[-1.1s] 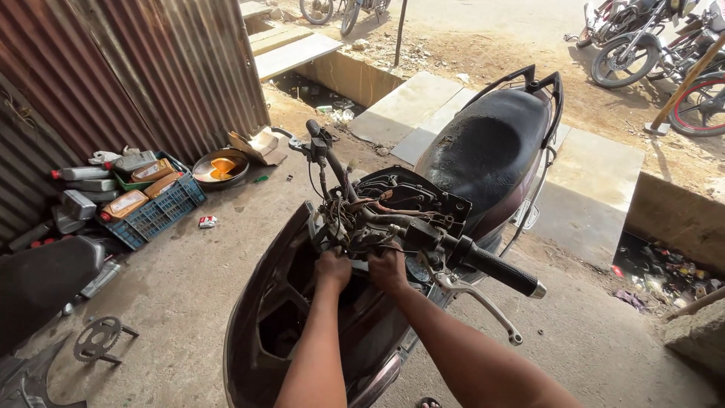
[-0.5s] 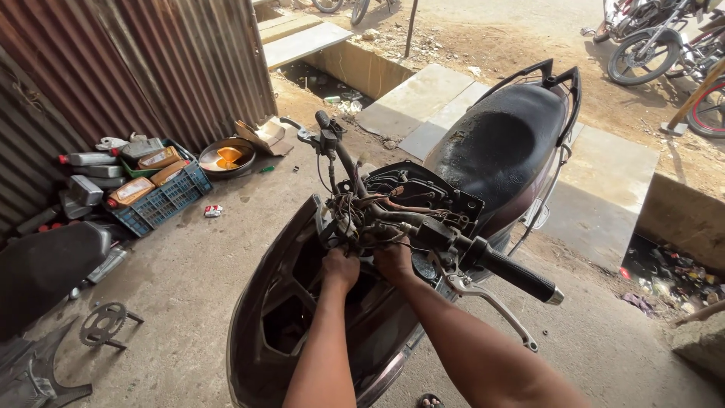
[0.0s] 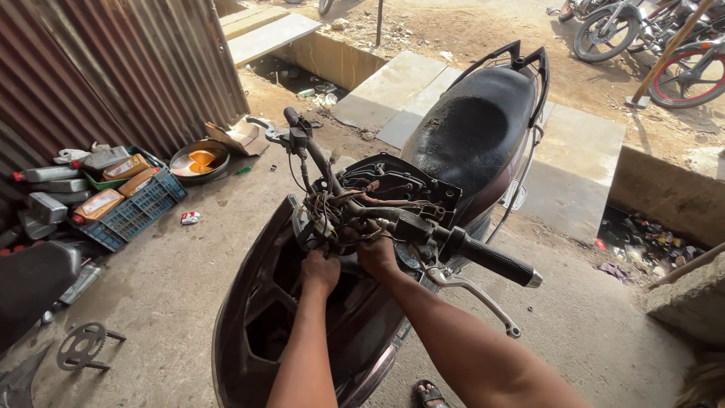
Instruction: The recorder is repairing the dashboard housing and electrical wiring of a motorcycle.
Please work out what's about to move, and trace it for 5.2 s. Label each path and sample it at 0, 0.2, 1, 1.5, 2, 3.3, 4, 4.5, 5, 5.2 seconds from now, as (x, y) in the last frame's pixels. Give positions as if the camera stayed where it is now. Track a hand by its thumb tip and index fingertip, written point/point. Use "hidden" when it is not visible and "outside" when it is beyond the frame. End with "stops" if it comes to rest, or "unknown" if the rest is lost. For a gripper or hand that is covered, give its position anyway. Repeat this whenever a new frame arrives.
left hand: (334, 251)/(330, 244) (332, 251)/(330, 246) (337, 259)/(330, 260) (337, 256)/(329, 261) (331, 261)/(327, 255) (329, 260)/(326, 252) (349, 335)/(326, 304) outside outside outside
right hand: (345, 230)/(349, 228) (344, 227)/(350, 225) (345, 238)/(345, 232) (344, 241)/(343, 233) (344, 229)/(347, 230) (353, 254)/(349, 240) (378, 297)/(385, 264) outside outside outside

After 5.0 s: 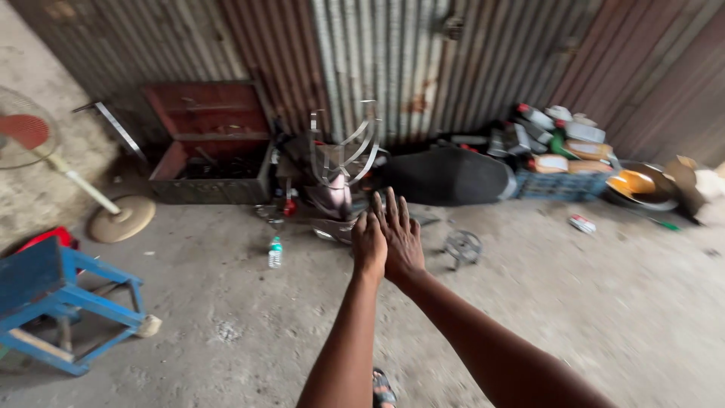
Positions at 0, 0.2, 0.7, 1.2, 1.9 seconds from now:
left hand: (370, 214)/(374, 206) (329, 177)/(333, 169) (276, 147)/(276, 148) (247, 136)/(256, 146) (234, 170)/(238, 173)
right hand: (372, 239)/(373, 198) (327, 203)/(330, 158) (272, 166)/(270, 137) (267, 146)/(252, 127) (292, 154)/(289, 141)

